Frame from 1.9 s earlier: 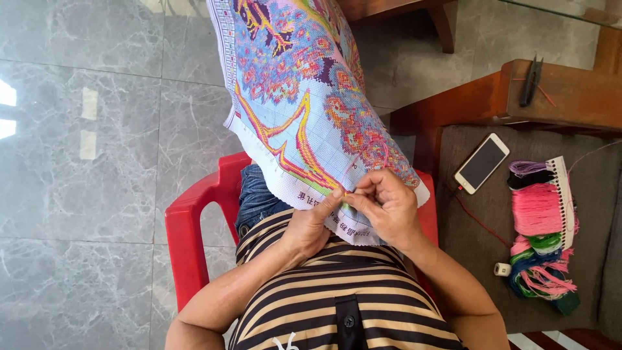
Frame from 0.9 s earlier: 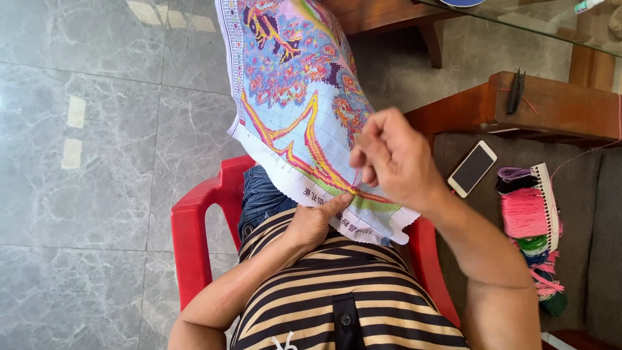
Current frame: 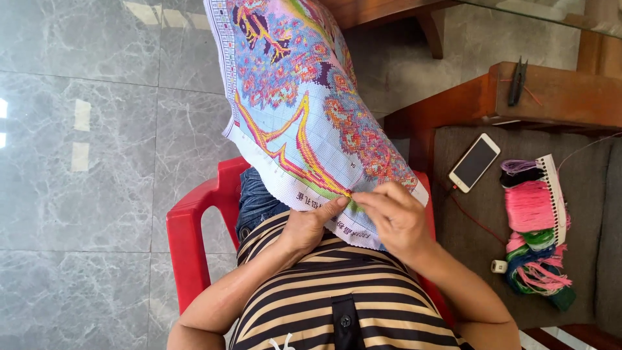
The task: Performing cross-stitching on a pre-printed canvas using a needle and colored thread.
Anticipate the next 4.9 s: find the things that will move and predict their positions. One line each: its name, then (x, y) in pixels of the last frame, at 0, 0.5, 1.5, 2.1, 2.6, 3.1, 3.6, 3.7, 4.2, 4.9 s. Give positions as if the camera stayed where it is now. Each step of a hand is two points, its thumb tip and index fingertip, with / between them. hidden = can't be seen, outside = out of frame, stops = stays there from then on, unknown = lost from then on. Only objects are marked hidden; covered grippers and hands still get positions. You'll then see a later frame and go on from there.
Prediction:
needle with pink thread: (352, 195) (350, 196) (350, 194) (351, 191) (348, 192) (347, 192) (345, 193) (344, 190) (338, 189) (385, 99)
left hand: (351, 196)/(345, 184) (350, 196)/(343, 182) (353, 198)/(346, 183) (347, 184)/(344, 176) (346, 185)/(343, 177) (346, 186)/(341, 176) (343, 185)/(339, 176) (343, 184)/(339, 175) (351, 192)/(341, 177) (345, 201)/(342, 180)
right hand: (364, 201)/(353, 198) (356, 198)/(351, 196) (357, 196)/(351, 197) (356, 191)/(353, 194) (354, 191)/(351, 193) (351, 192)/(350, 194) (348, 191)/(348, 192) (347, 192)/(353, 187) (342, 191)/(338, 188) (437, 37)/(437, 40)

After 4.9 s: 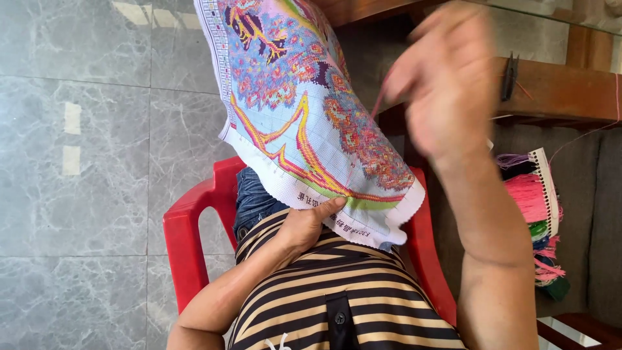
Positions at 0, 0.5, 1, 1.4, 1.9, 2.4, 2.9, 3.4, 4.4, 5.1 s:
needle with pink thread: (382, 95) (368, 171) (430, 267) (378, 289) (352, 188) (349, 187) stops
left hand: (343, 198)/(339, 177) (340, 197)/(337, 175) (332, 187)/(330, 171) (345, 190)/(337, 170) (350, 195)/(343, 181) (349, 193)/(344, 180) (341, 207)/(335, 196) (341, 179)/(344, 176) (339, 181)/(341, 173) (341, 181)/(339, 172)
right hand: (432, 33)/(432, 35) (380, 172)/(376, 167) (472, 227)/(486, 240) (410, 349)/(399, 347) (359, 189)/(351, 186) (357, 189)/(348, 186) (359, 190)/(347, 188) (355, 187)/(350, 187) (351, 186)/(348, 187) (349, 185)/(349, 186)

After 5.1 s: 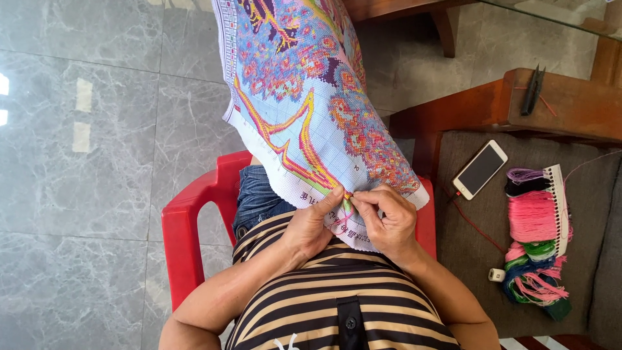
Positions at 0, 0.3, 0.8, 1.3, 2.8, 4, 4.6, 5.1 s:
needle with pink thread: (350, 197) (351, 197) (350, 196) (353, 196) (347, 195) (405, 123) (352, 197) (349, 194)
right hand: (353, 195)/(353, 196) (355, 195)/(354, 197) (354, 194)/(352, 195) (359, 195)/(355, 195) (349, 193)/(355, 192) (461, 66)/(465, 64) (361, 202)/(353, 202) (356, 196)/(351, 196)

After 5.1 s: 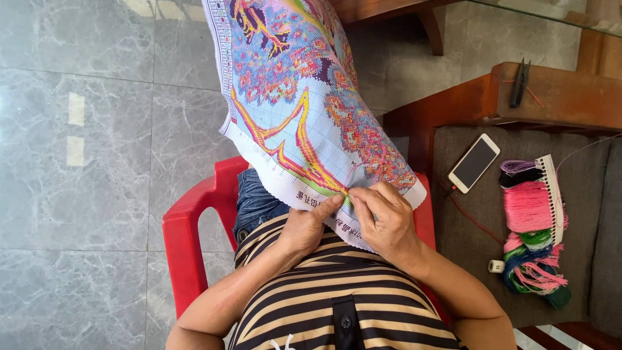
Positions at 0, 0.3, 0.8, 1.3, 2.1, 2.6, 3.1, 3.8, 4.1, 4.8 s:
needle with pink thread: (348, 192) (348, 191) (347, 188) (351, 191) (352, 186) (346, 190) (343, 186) (391, 171) (405, 222) (348, 201)
left hand: (349, 192)/(342, 177) (347, 194)/(340, 178) (343, 183)/(335, 169) (346, 181)/(349, 175) (353, 187)/(347, 172) (349, 194)/(338, 173) (343, 195)/(334, 174) (334, 192)/(332, 171) (333, 188)/(330, 168) (344, 188)/(335, 167)
right hand: (355, 193)/(350, 194) (354, 193)/(348, 195) (353, 190)/(350, 192) (355, 188)/(355, 190) (352, 187)/(362, 182) (348, 189)/(350, 191) (347, 169)/(345, 173) (410, 155)/(417, 144) (431, 246)/(432, 247) (361, 211)/(349, 208)

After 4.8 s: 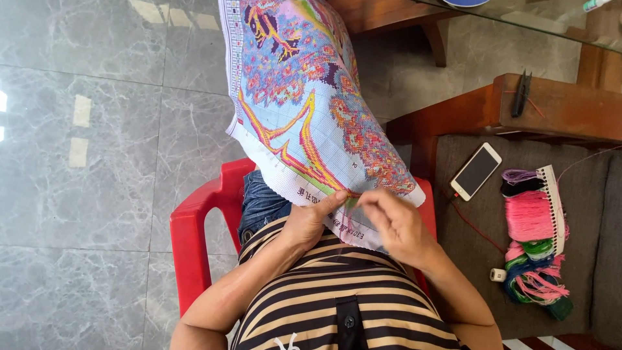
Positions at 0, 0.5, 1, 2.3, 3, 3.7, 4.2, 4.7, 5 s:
needle with pink thread: (354, 202) (352, 196) (351, 195) (352, 194) (350, 194) (347, 194) stops
left hand: (351, 189)/(341, 169) (353, 190)/(345, 171) (352, 189)/(344, 172) (353, 190)/(346, 173) (354, 190)/(346, 175) (340, 181)/(338, 174) stops
right hand: (366, 213)/(354, 209) (359, 196)/(353, 192) (360, 196)/(352, 193) (361, 193)/(353, 194) (360, 193)/(351, 194) (353, 193)/(349, 194) (353, 193)/(349, 194) (352, 193)/(347, 195) (351, 191)/(354, 187)

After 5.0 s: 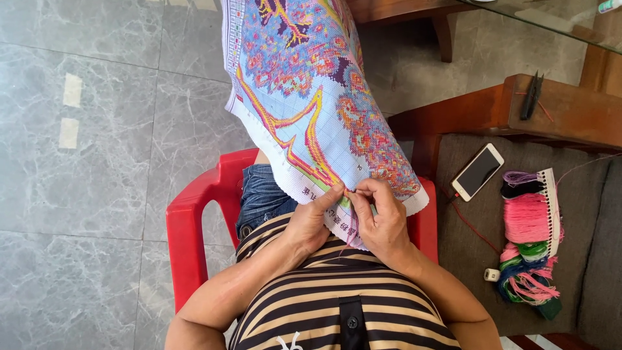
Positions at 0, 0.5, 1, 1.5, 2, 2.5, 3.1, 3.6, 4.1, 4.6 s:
pre-printed cross-stitch canvas: (323, 110) (301, 99) (304, 105) (309, 107) stops
needle with pink thread: (349, 192) (310, 171) (324, 179) (414, 97) (342, 188) stops
left hand: (344, 181)/(340, 173) (310, 178)/(302, 162) (317, 180)/(313, 169) (321, 190)/(327, 170) (325, 181)/(328, 174) (327, 182)/(327, 170) (324, 182)/(324, 168) (327, 181)/(329, 173) (327, 174)/(323, 166) (332, 179)/(337, 173)
right hand: (356, 192)/(359, 188) (317, 174)/(312, 166) (326, 164)/(326, 170) (495, 21)/(493, 35) (357, 188)/(345, 188) (344, 187)/(339, 187) stops

